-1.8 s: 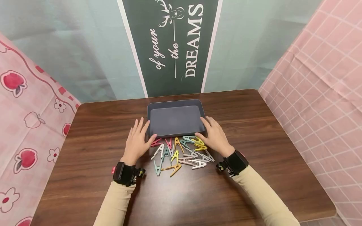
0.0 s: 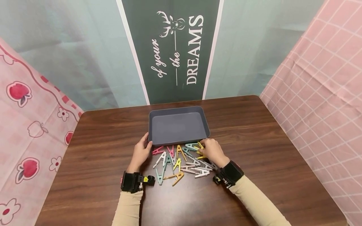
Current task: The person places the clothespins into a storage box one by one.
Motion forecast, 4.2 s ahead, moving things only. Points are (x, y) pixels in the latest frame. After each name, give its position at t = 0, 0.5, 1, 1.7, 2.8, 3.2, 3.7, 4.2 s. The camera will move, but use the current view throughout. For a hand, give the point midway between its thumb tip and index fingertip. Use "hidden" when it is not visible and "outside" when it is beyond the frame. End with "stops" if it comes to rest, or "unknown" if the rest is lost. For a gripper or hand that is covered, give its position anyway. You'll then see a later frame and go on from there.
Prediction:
light yellow clothespin: (200, 146) (200, 146) (201, 145) (202, 144) (198, 131) (196, 129) (197, 134) (197, 136)
right hand: (203, 149) (203, 148) (204, 147) (205, 146) (202, 132) (200, 131) (202, 135) (203, 134)

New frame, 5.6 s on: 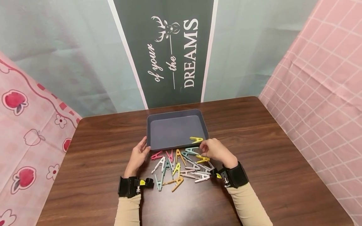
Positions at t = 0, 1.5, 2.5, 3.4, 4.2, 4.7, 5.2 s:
yellow clothespin: (203, 159) (200, 159) (201, 144) (198, 132) (196, 130) (192, 132) (185, 138)
right hand: (205, 154) (208, 160) (206, 147) (202, 135) (199, 132) (195, 133) (188, 139)

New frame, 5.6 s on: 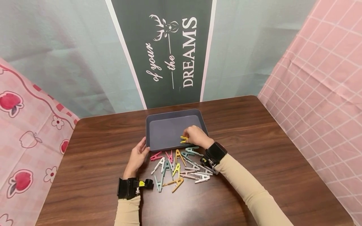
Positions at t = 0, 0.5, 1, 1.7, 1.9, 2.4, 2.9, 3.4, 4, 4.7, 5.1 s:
orange clothespin: (176, 183) (176, 183) (176, 183) (176, 183) (176, 183) (176, 183) (176, 183) (176, 183) (176, 183) (171, 187) (171, 189)
right hand: (188, 141) (191, 142) (193, 141) (194, 141) (195, 140) (198, 145) (192, 158) (185, 171) (177, 187) (176, 191) (175, 194)

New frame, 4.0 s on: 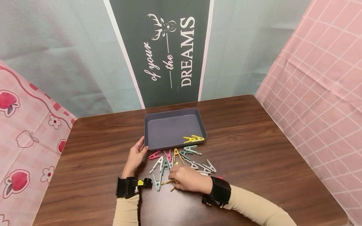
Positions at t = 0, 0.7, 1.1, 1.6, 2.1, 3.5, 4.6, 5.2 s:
orange clothespin: (171, 183) (170, 186) (170, 187) (170, 186) (173, 183) (170, 161) (168, 139) (171, 136)
right hand: (175, 186) (174, 190) (174, 192) (174, 191) (176, 187) (170, 165) (170, 144) (172, 140)

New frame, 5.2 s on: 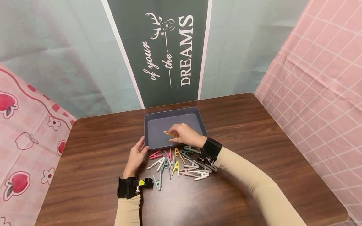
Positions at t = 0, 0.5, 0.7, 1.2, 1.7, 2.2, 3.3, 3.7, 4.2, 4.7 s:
orange clothespin: (171, 135) (173, 137) (174, 137) (176, 138) (177, 138) (176, 138) (179, 139) stops
right hand: (172, 139) (174, 141) (176, 141) (179, 141) (180, 141) (180, 141) (177, 157) (178, 167) (175, 174) (175, 174)

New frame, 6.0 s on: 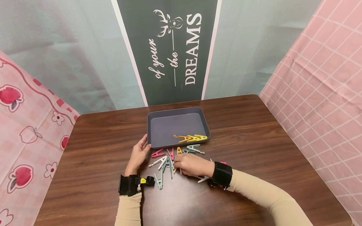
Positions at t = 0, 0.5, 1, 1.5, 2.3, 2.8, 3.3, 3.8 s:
yellow clothespin: (177, 169) (177, 171) (177, 173) (177, 170) (174, 154) (171, 146) (169, 139) (169, 139)
right hand: (181, 171) (181, 172) (182, 174) (182, 172) (176, 157) (172, 148) (171, 141) (171, 140)

